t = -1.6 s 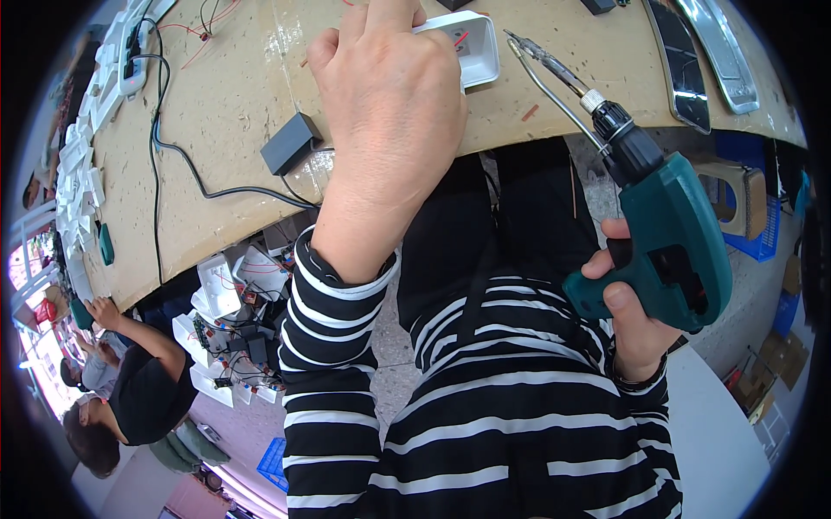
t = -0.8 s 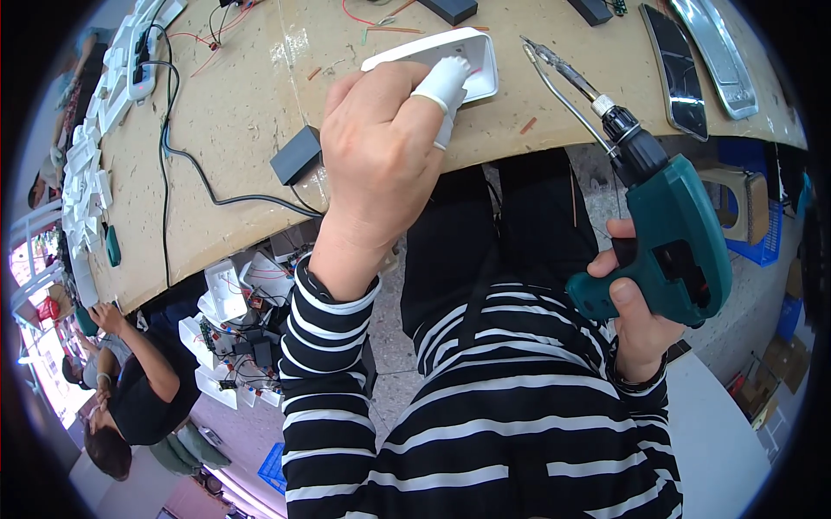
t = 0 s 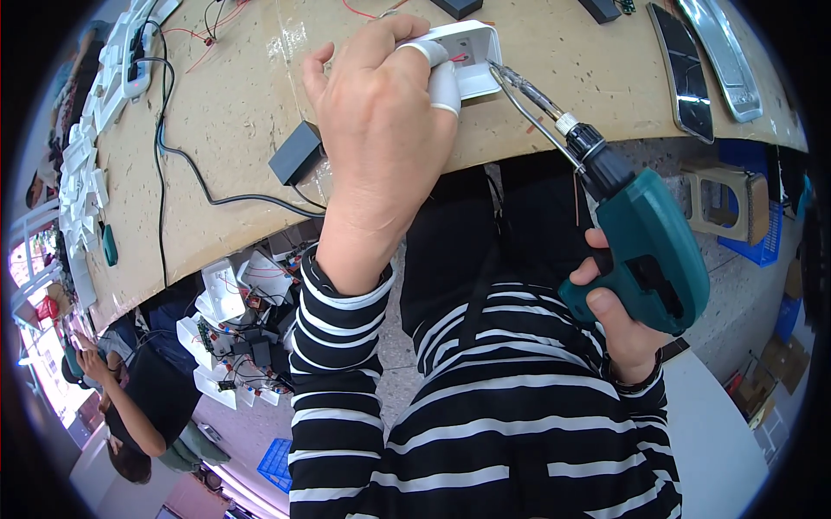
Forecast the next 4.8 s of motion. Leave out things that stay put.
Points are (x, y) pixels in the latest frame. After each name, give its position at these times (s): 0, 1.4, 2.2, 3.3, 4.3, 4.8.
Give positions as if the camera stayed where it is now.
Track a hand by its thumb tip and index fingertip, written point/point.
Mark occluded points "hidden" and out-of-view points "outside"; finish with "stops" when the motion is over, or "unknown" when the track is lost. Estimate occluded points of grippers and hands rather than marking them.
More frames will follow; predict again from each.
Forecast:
green soldering gun: (645, 243) (590, 86) (693, 179) (605, 90) (657, 174) (653, 161)
left hand: (443, 71)/(440, 60) (455, 80)/(457, 56) (466, 75)/(466, 58) (434, 66)/(438, 49) (438, 66)/(442, 60) (440, 63)/(444, 56)
right hand: (590, 297)/(622, 213) (607, 102)/(546, 59) (675, 233)/(651, 148) (608, 108)/(559, 61) (624, 229)/(637, 145) (618, 216)/(630, 138)

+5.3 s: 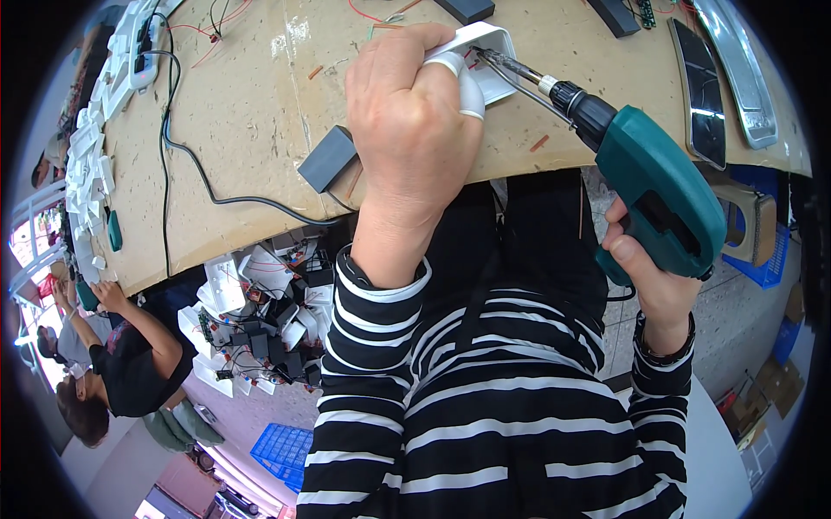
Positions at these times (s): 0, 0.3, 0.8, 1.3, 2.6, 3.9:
green soldering gun: (657, 188) (654, 189) (655, 191) (653, 195) (670, 231) (725, 209)
white plastic housing: (473, 64) (472, 64) (472, 63) (472, 64) hidden (169, 309)
right hand: (616, 239)/(637, 171) (613, 244)/(630, 179) (612, 246)/(633, 179) (606, 247)/(626, 187) (623, 280)/(646, 193) (699, 243)/(696, 167)

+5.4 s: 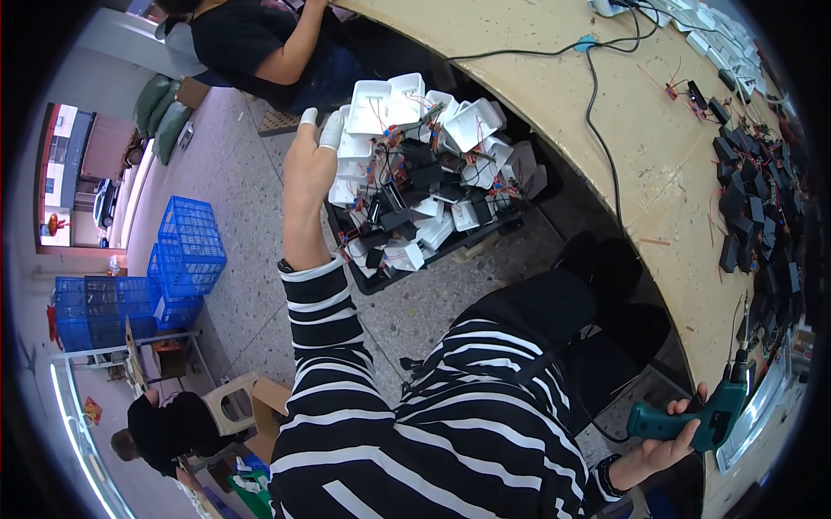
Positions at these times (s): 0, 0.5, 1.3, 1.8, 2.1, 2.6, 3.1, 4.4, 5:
green soldering gun: (717, 415) (710, 423) (719, 415) (726, 398) (734, 396) (769, 394) hidden (802, 288) hidden
black module with wires and circuit board: (696, 95) (696, 95) (696, 95) (714, 143) (700, 129) stops
white and blue power strip: (614, 5) (614, 5) (614, 5) (614, 5) (614, 5) (612, 8) outside hidden hidden
left hand: (334, 119)/(311, 114) (341, 121)/(323, 101) (673, 98)/(670, 64) (691, 173)/(694, 160) (629, 40)/(625, 30) outside outside outside (702, 42)/(698, 53)
right hand: (695, 420)/(714, 394) (693, 426)/(710, 398) (700, 426)/(717, 394) (709, 409)/(721, 375) (716, 411)/(729, 374) (761, 401)/(766, 372) unknown

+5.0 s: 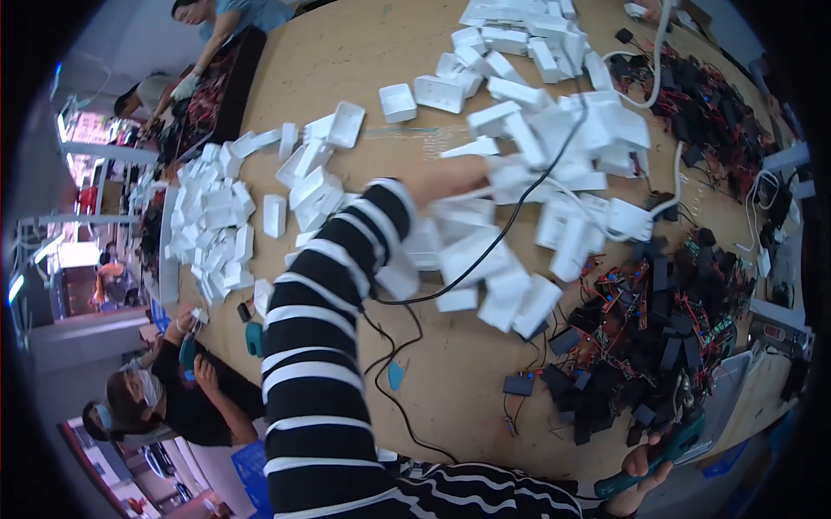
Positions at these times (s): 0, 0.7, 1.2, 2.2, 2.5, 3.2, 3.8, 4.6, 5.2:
green soldering gun: (682, 441) (674, 428) (674, 438) (674, 442) (671, 457) (660, 478) (657, 482) (648, 470) (652, 461)
white and blue power strip: hidden (409, 266) (473, 273) (444, 320) (439, 318) (426, 314) (382, 222) stops
white plastic housing: hidden hidden hidden hidden hidden hidden (488, 359) (497, 378) (474, 394)
left hand: (494, 165)/(498, 176) (286, 192)/(276, 188) (534, 236)/(541, 224) (527, 232)/(528, 217) (489, 256)/(498, 227) (453, 361)/(456, 358) (348, 260)/(333, 234) (487, 293)/(481, 268) (531, 190)/(518, 163)
right hand: (666, 462)/(664, 427) (661, 456)/(660, 423) (662, 461)/(661, 430) (660, 468)/(655, 433) (665, 470)/(667, 431) (648, 504)/(654, 462) (641, 512)/(650, 473) (638, 493)/(633, 460) (645, 480)/(641, 451)

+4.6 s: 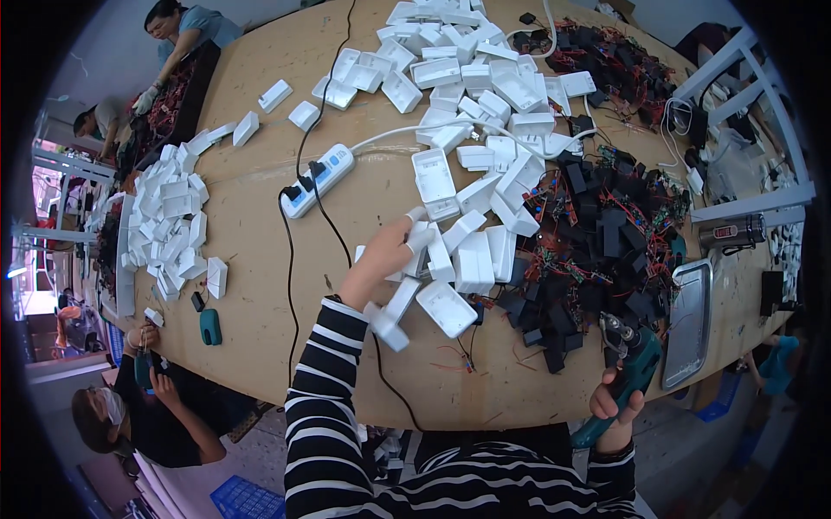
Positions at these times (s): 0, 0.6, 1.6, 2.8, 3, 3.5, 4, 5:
green soldering gun: (638, 363) (638, 361) (631, 402) (642, 421) (644, 428) (621, 438) (618, 456) (607, 436)
white plastic housing: hidden hidden (370, 354) (524, 388) (553, 387) (547, 399) stops
black module with wires and circuit board: hidden hidden hidden hidden hidden (558, 321) (542, 333) hidden
white plastic housing: (447, 309) (431, 345) stops
left hand: (421, 228)/(413, 212) (447, 140)/(435, 124) (394, 262)/(381, 233) (505, 385)/(518, 375) (549, 382)/(560, 374) (532, 340)/(550, 331) (543, 351)/(547, 324) (464, 399)/(478, 388)
right hand: (638, 392)/(615, 359) (640, 385)/(621, 354) (629, 417)/(622, 393) (637, 438)/(634, 411) (636, 445)/(638, 418) (613, 457)/(615, 428) (607, 474)/(612, 445) (605, 456)/(584, 436)

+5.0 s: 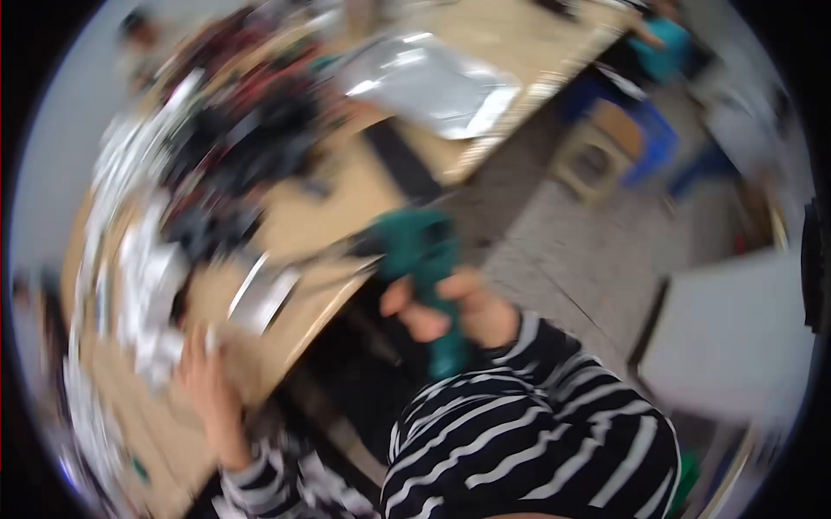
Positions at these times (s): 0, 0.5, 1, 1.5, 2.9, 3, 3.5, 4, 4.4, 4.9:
green soldering gun: (418, 253) (413, 251) (393, 254) (381, 264) (377, 261) (378, 261) (382, 243) (353, 246) (325, 249) (320, 251)
left hand: (218, 362)/(216, 340) (213, 353)/(208, 342) (305, 358)/(300, 344) (345, 352)/(345, 336) (350, 351)/(341, 339) (349, 351)/(342, 341) (249, 362)/(239, 353) (286, 315)/(279, 308) (293, 321)/(284, 314) (302, 328)/(289, 321)
right hand: (451, 279)/(393, 289) (439, 288)/(378, 269) (399, 316)/(368, 263) (368, 327)/(354, 266) (368, 319)/(355, 270) (368, 318)/(357, 268) (379, 300)/(361, 235) (346, 287)/(336, 236) (318, 300)/(311, 254) (312, 302)/(306, 256)

